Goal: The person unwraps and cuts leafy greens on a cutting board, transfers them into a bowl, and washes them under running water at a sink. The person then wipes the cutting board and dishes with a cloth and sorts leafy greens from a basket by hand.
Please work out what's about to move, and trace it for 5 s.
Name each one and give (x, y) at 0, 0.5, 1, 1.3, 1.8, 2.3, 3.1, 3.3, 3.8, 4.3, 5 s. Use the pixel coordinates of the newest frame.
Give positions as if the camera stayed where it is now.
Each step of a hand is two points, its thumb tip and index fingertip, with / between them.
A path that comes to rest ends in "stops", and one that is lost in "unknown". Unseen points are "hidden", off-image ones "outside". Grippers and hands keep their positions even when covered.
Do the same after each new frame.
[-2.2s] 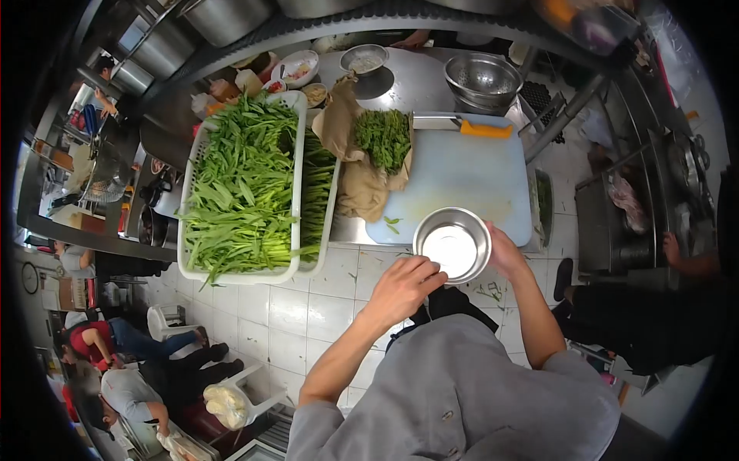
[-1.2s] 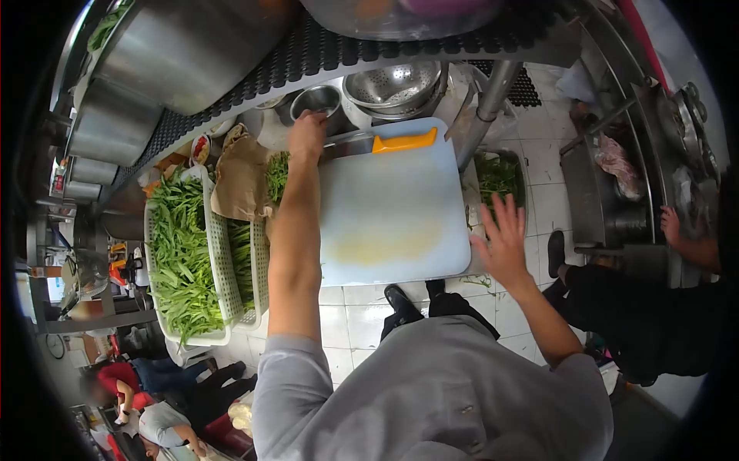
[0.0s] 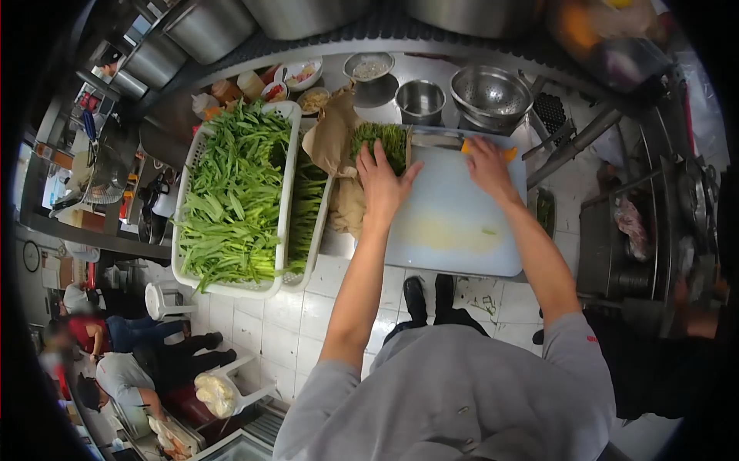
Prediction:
bunch of leafy herbs: (383, 144) (393, 155) (441, 204) (449, 209) (438, 210) (447, 211) (442, 209) stops
brown wrapping paper: (333, 138) (355, 153) (391, 158) (416, 156) (415, 149) stops
left hand: (416, 164)/(373, 141) (413, 159)/(363, 136) (446, 229)/(437, 179) (443, 233)/(433, 181) (434, 194)/(428, 177) (442, 219)/(442, 207) (434, 215)/(435, 197) (428, 208)/(431, 192) (426, 209)/(431, 194) (433, 203)/(438, 196) (433, 190)/(423, 174)
right hand: (469, 162)/(468, 144) (413, 151)/(412, 153) (453, 232)/(448, 230) (486, 242)/(482, 233) (470, 225)/(469, 212) (459, 195)/(459, 190) (472, 235)/(470, 226) (476, 239)/(474, 231) (467, 225)/(468, 216) (470, 222)/(469, 215) (466, 224)/(463, 215)

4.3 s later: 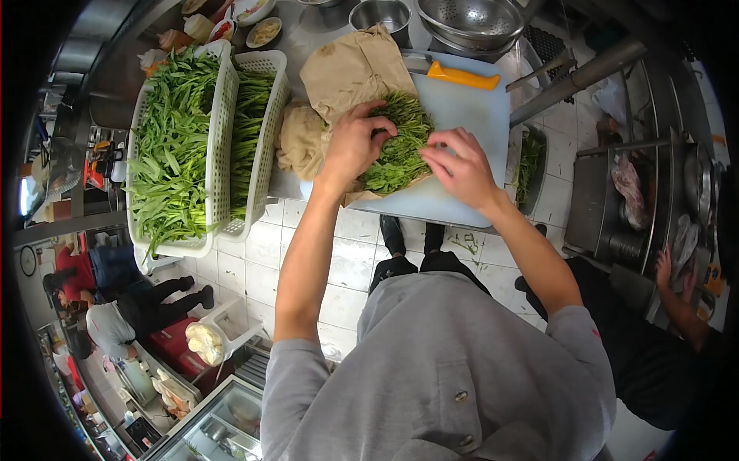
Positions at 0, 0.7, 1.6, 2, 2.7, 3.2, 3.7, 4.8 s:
left hand: (385, 136)/(390, 128) (385, 121)/(374, 102) (377, 103)/(370, 93) (374, 99)/(369, 91) (387, 119)/(372, 90) (383, 116)/(376, 95) (385, 156)/(386, 129) (419, 182)/(441, 132)
right hand: (428, 162)/(426, 152) (424, 163)/(420, 152) (415, 137)/(406, 128) (418, 146)/(413, 137) (425, 172)/(410, 162) (435, 160)/(426, 144) (415, 77)/(415, 77) (422, 50)/(418, 50)

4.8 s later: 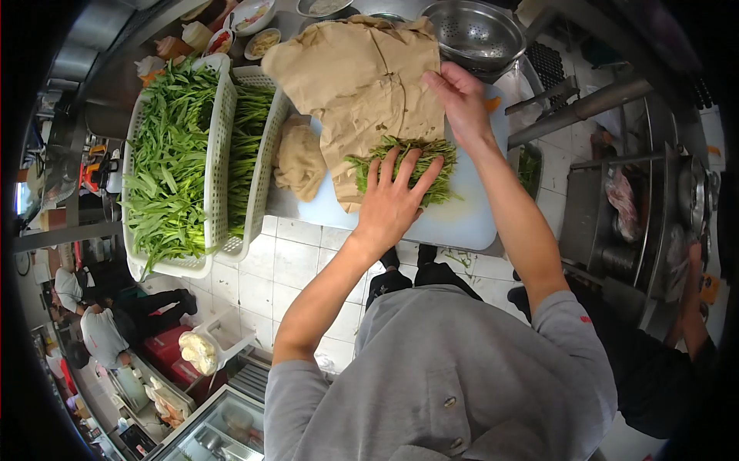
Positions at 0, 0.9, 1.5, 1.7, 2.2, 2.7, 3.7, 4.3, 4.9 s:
bunch of leafy herbs: (406, 171) (413, 157) (413, 157) (413, 157) (417, 151) (411, 156) (416, 152) (413, 163) (412, 136)
brown wrapping paper: (367, 95) (556, 150) (592, 290) (585, 268) (542, 196) stops
left hand: (417, 207)/(441, 160) (442, 220)/(412, 158) (574, 233)/(586, 215) (549, 244)/(564, 225) (416, 197)/(424, 178) (405, 217)/(417, 204) (407, 215)/(413, 204) (421, 185)/(422, 135) (368, 119)/(358, 80)
right hand: (425, 76)/(421, 75) (574, 107)/(576, 67) (592, 262)/(594, 238) (583, 269)/(591, 253) (549, 201)/(556, 184) (429, 150)/(430, 139) (439, 119)/(435, 104) (434, 191)/(417, 134) (447, 151)/(429, 89)

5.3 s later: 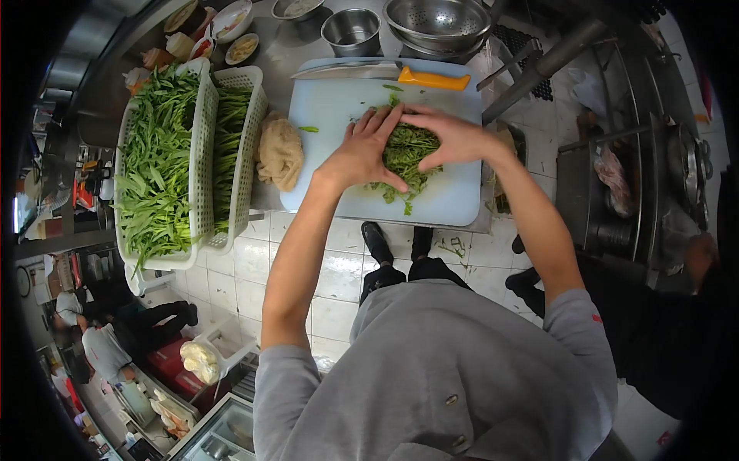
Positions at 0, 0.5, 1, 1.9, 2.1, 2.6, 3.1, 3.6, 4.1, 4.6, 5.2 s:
orange-handled knife: (395, 73) (395, 74) (456, 102) (501, 199) (504, 188) (486, 169) (488, 170) (488, 171) (478, 157) (457, 141) (457, 138)
bunch of leafy herbs: (404, 156) (405, 153) (403, 156) (399, 161) (411, 162) (394, 142) (401, 153) (404, 154) (395, 148) (389, 134) (388, 131)
left hand: (401, 187)/(395, 107) (405, 190)/(410, 118) (417, 181)/(393, 115) (389, 124)/(387, 121) (422, 175)/(414, 130) (397, 139)/(386, 96) (407, 174)/(408, 124) (400, 176)/(405, 116) (401, 175)/(399, 89) (392, 147)/(387, 86) (380, 143)/(381, 89)
right hand: (423, 165)/(397, 116) (430, 90)/(419, 70) (474, 132)/(472, 109) (509, 261)/(515, 225) (508, 243)/(514, 211) (490, 220)/(496, 189) (490, 221)/(497, 191) (490, 219)/(499, 188) (486, 205)/(489, 176) (466, 184)/(467, 156) (465, 182)/(466, 154)

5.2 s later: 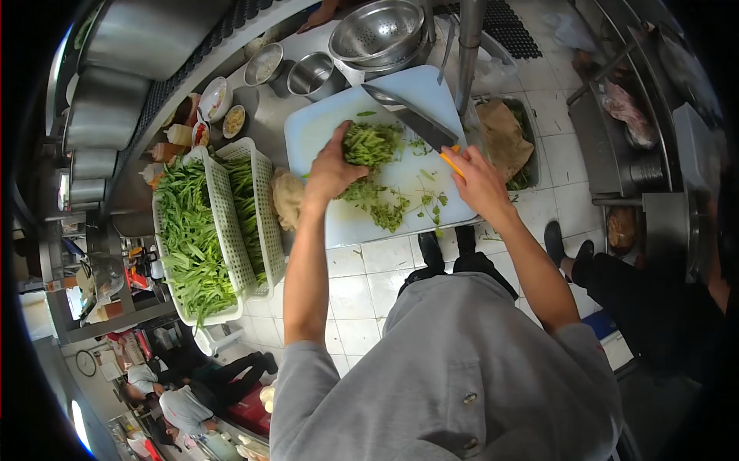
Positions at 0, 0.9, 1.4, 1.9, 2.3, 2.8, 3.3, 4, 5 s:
bunch of leafy herbs: (369, 156) (379, 155) (355, 155) (385, 171) (393, 173) (369, 179) (363, 182) (362, 176) (391, 162)
steel colander: (376, 33) (376, 33) (376, 33) (376, 33) (376, 33) (376, 33) (376, 33) (376, 33) (385, 50)
left hand: (365, 170)/(348, 123) (376, 186)/(357, 124) (363, 183)/(330, 102) (368, 171)/(367, 133) (396, 203)/(372, 133) (331, 197)/(310, 177) (358, 235)/(340, 216) (320, 221)/(314, 212) (355, 56)/(348, 61)

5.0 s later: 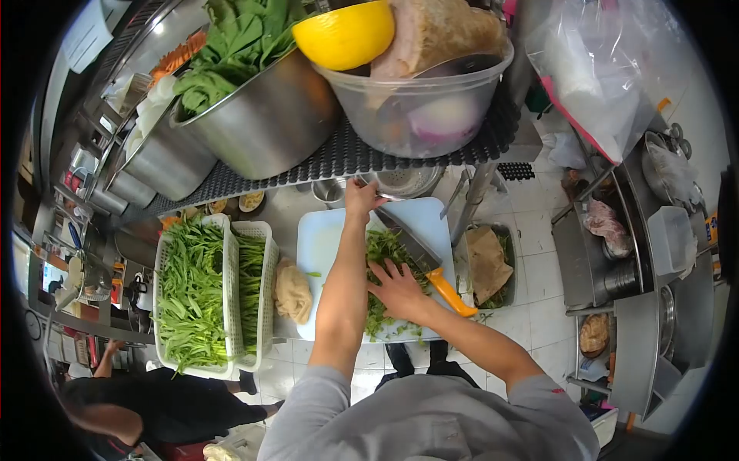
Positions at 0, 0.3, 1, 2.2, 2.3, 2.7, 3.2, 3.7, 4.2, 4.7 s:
orange-handled knife: (424, 258) (424, 258) (424, 258) (424, 258) (424, 258) (424, 258) (424, 258) (424, 258) (418, 260) (453, 269)
bunch of leafy herbs: (390, 282) (379, 286) (374, 302) (328, 373) (323, 377) (326, 406) (323, 388) (326, 381) (299, 355) (303, 234)
steel colander: (402, 179) (385, 185) (285, 386) (333, 361) (327, 370) (324, 405) (325, 383) (332, 372) (299, 345) (301, 224)
left hand: (377, 181)/(369, 183) (348, 196)/(345, 185) (290, 428)/(274, 419) (324, 405)/(317, 397) (322, 413)/(313, 404) (327, 443)/(320, 439) (322, 422)/(316, 417) (327, 414)/(321, 410) (300, 391)/(292, 384) (295, 251)/(294, 252)
right hand: (390, 308)/(364, 282) (387, 298)/(361, 281) (383, 301)/(352, 263) (298, 351)/(283, 340) (315, 337)/(295, 316) (376, 281)/(361, 271) (318, 276)/(297, 257) (298, 365)/(281, 349) (434, 297)/(441, 279) (483, 299)/(478, 277)

